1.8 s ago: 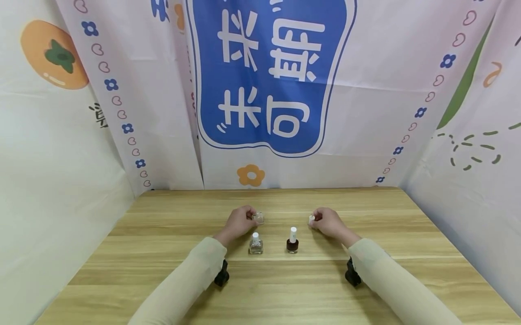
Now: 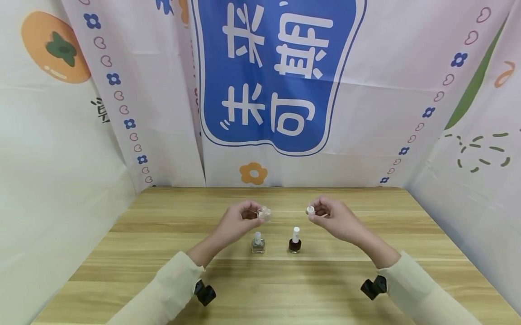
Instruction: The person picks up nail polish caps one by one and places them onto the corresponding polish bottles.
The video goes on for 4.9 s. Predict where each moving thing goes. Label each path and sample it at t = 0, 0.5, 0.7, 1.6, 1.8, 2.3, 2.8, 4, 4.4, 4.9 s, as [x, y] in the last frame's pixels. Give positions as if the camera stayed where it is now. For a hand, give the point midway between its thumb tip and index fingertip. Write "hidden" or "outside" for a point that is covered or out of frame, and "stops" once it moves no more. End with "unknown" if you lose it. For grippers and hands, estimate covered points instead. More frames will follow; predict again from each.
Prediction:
clear glass nail polish bottle: [265, 214] [273, 227] [274, 229] [279, 239] [280, 239] [281, 242] [283, 245] stops
white nail polish brush cap: [310, 210] [305, 220] [304, 222] [301, 229] [301, 231] [296, 232] [292, 231] [290, 235] stops
left hand: [256, 216] [265, 228] [267, 230] [272, 238] [272, 238] [275, 242] stops
right hand: [302, 215] [294, 222] [292, 225] [290, 232] [290, 233] [286, 234] [281, 233] stops

